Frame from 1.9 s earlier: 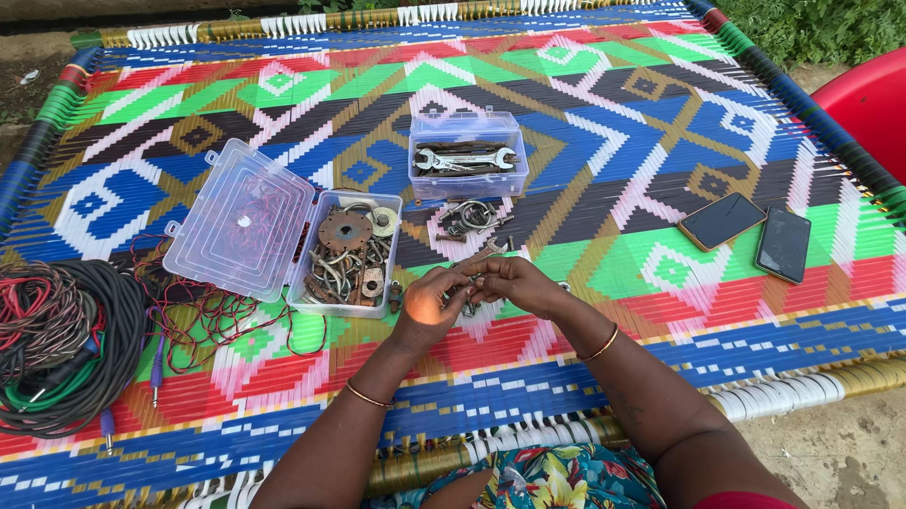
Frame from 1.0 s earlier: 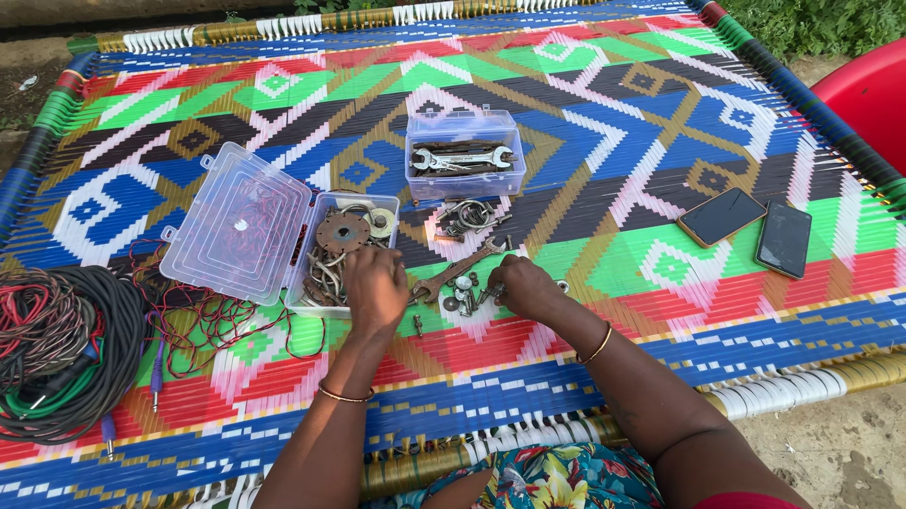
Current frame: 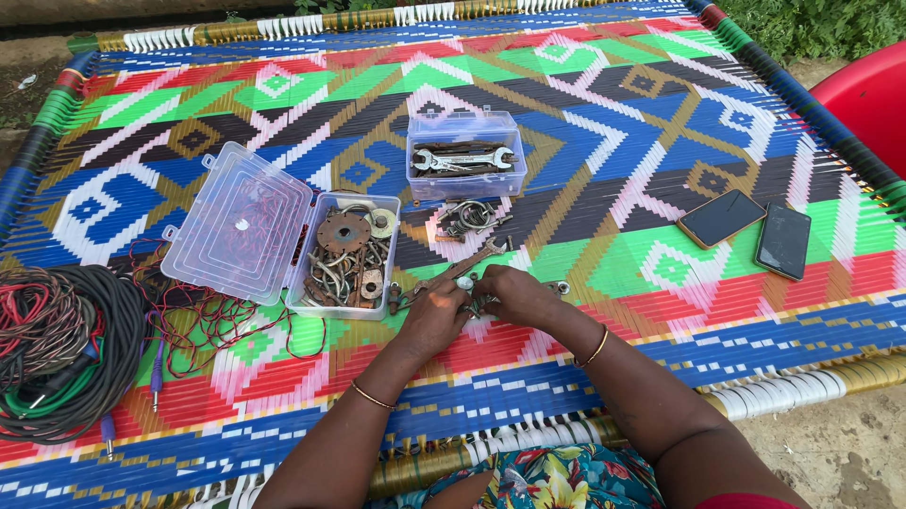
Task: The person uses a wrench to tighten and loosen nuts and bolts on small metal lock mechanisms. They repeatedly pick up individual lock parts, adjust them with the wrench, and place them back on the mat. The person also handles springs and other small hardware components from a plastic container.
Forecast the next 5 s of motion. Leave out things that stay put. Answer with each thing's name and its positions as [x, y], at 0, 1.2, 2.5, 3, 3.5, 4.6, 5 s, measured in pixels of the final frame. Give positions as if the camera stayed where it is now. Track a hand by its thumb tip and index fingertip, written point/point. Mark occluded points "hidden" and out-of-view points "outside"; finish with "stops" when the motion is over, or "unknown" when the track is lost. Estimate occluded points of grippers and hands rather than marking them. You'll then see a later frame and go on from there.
left hand: [468, 316]/[465, 305] [472, 297]/[471, 284] [363, 256]/[353, 244] [449, 287]/[447, 269] [468, 295]/[469, 281] [378, 249]/[370, 245] [394, 261]/[388, 249]
right hand: [485, 312]/[477, 296] [479, 286]/[478, 281] [486, 300]/[478, 286] [491, 293]/[489, 289] [484, 285]/[482, 284] [496, 303]/[494, 289] [497, 298]/[496, 294]

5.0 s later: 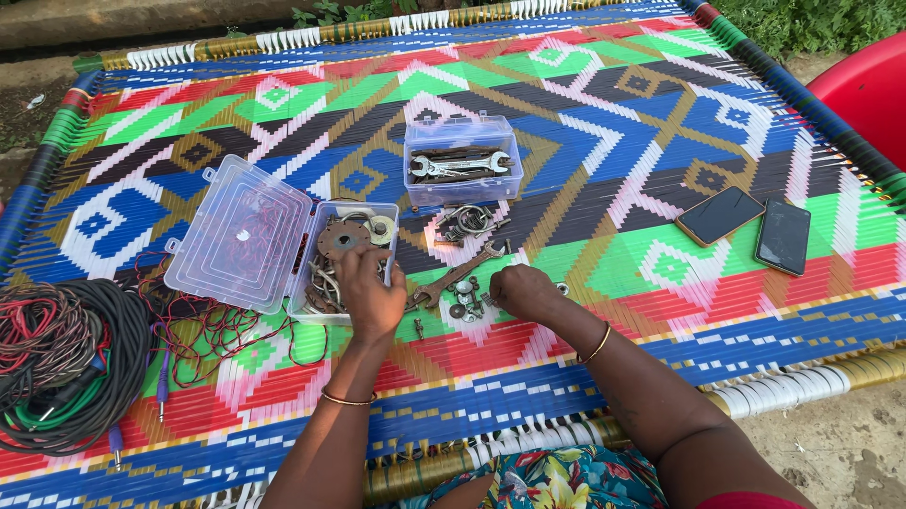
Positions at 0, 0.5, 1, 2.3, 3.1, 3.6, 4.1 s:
left hand: [393, 268]/[386, 255] [443, 285]/[440, 276] [459, 297]/[458, 280] [428, 276]/[425, 266] [439, 276]/[437, 267] [379, 265]/[367, 250] [454, 296]/[452, 284]
right hand: [497, 302]/[496, 297] [505, 306]/[500, 296] [497, 289]/[494, 283] [483, 295]/[476, 291] [477, 280]/[471, 270] [490, 303]/[490, 299] [491, 302]/[486, 303]

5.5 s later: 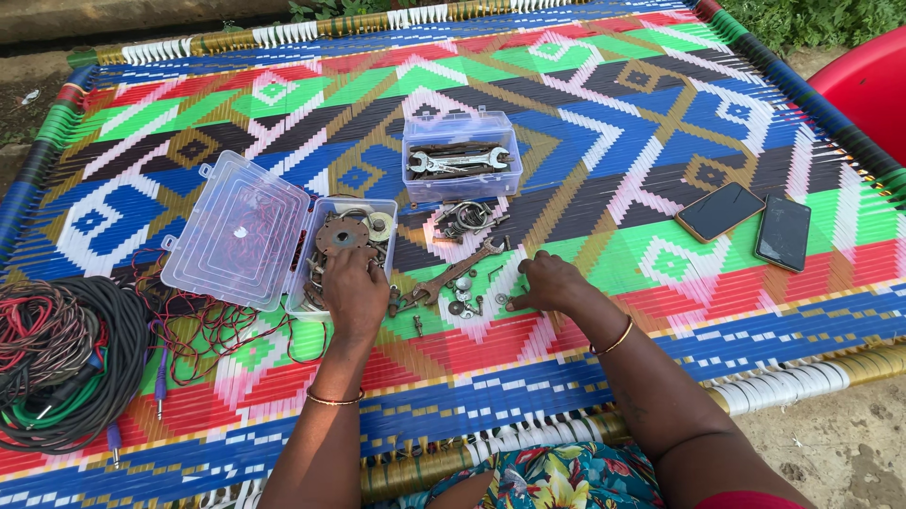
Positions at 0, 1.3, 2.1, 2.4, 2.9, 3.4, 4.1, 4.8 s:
small silver screw: hidden [468, 285] [337, 264] hidden hidden hidden hidden hidden
left hand: [374, 266]/[373, 253] [468, 294]/[464, 279] [346, 252]/[338, 241] [424, 273]/[423, 257] [460, 288]/[462, 279] [428, 268]/[429, 247] [413, 269]/[404, 252] [461, 289]/[460, 280]
right hand: [509, 313]/[523, 270] [477, 284]/[470, 285] [497, 314]/[498, 298] [488, 283]/[486, 277] [474, 282]/[470, 285] [472, 319]/[459, 293] [474, 300]/[471, 290] [466, 287]/[466, 297]

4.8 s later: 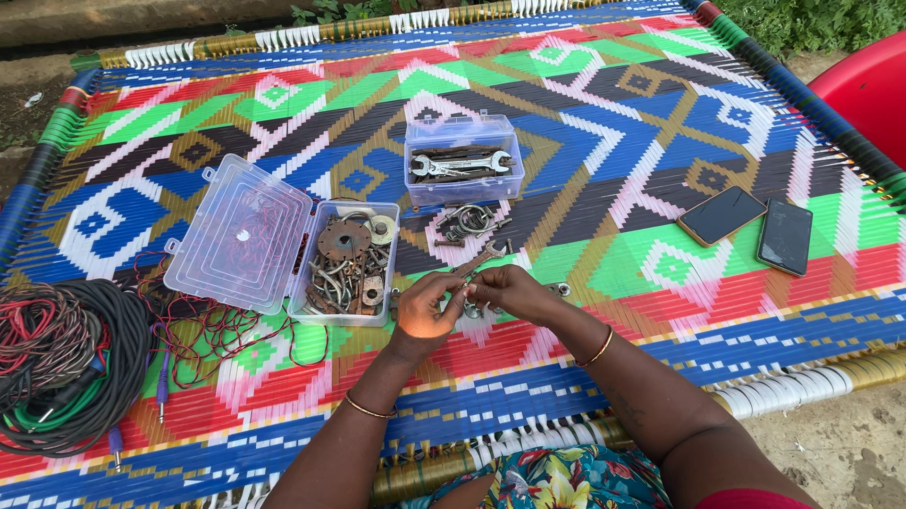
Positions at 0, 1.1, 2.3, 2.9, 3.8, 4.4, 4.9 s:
left hand: [465, 293]/[464, 284] [388, 261]/[381, 250] [377, 257]/[370, 247] [466, 301]/[460, 273] [378, 267]/[355, 249] [465, 304]/[468, 278] [447, 284]/[444, 272]
right hand: [469, 290]/[469, 301] [480, 322]/[478, 310] [491, 309]/[485, 294] [480, 284]/[474, 275] [489, 316]/[486, 302] [476, 289]/[470, 282] [480, 304]/[476, 282]

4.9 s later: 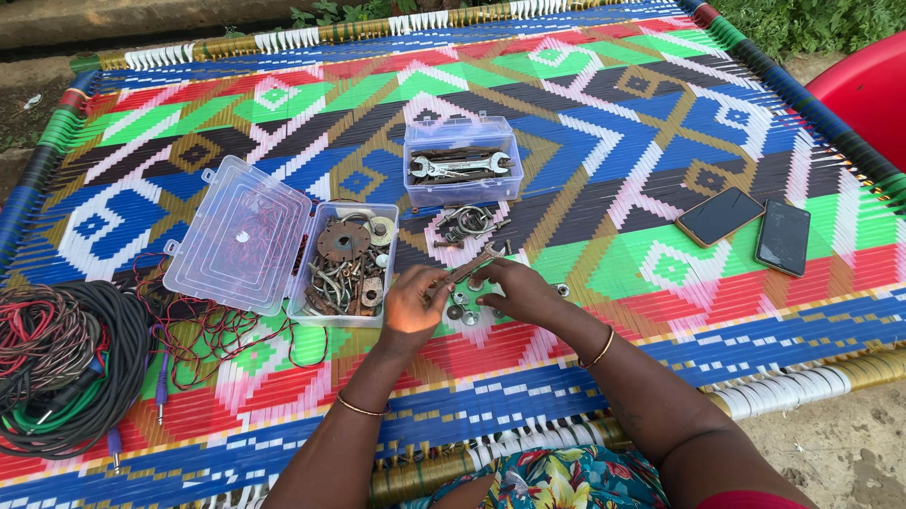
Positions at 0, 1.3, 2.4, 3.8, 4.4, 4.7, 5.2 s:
left hand: [448, 285]/[444, 273] [464, 301]/[461, 283] [434, 272]/[426, 273] [472, 307]/[468, 277] [380, 277]/[358, 262] [367, 289]/[352, 274] [451, 325]/[438, 297]
right hand: [481, 306]/[477, 283] [478, 292]/[474, 284] [468, 317]/[458, 293] [475, 290]/[469, 276] [492, 330]/[479, 293] [500, 315]/[490, 309] [507, 319]/[503, 305]

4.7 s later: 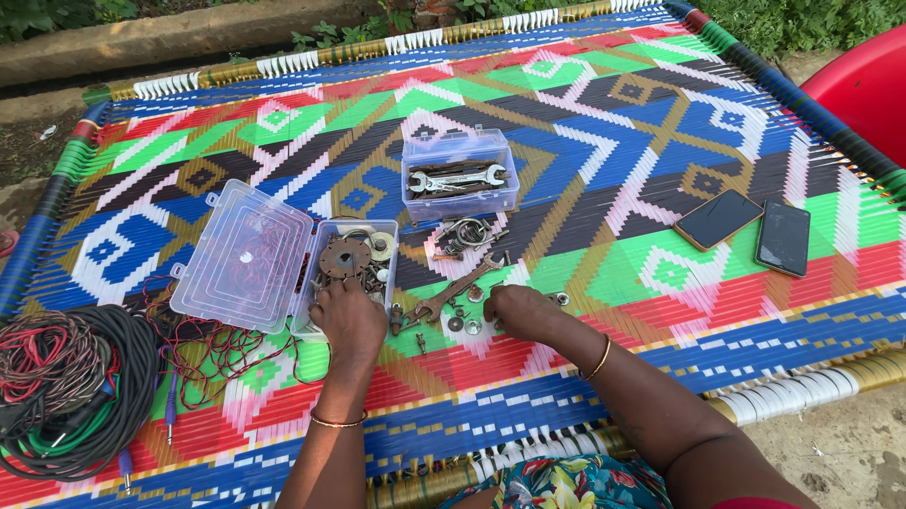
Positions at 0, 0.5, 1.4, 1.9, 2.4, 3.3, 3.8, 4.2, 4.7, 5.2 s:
rusty open-end wrench: [459, 286] [459, 286] [459, 283] [466, 276] [475, 262] stops
left hand: [369, 304]/[354, 289] [453, 336]/[439, 309] [453, 339]/[424, 317] [448, 337]/[433, 310] [442, 331]/[455, 313] [456, 316]/[456, 301] [459, 308]/[460, 290] stops
right hand: [501, 325]/[491, 319] [509, 329]/[504, 315] [492, 314]/[481, 254] [487, 303]/[486, 239] [496, 335]/[479, 309] [473, 325]/[460, 297] [477, 285]/[469, 297] [474, 299]/[468, 293] [475, 284]/[473, 304] [477, 292]/[470, 289]

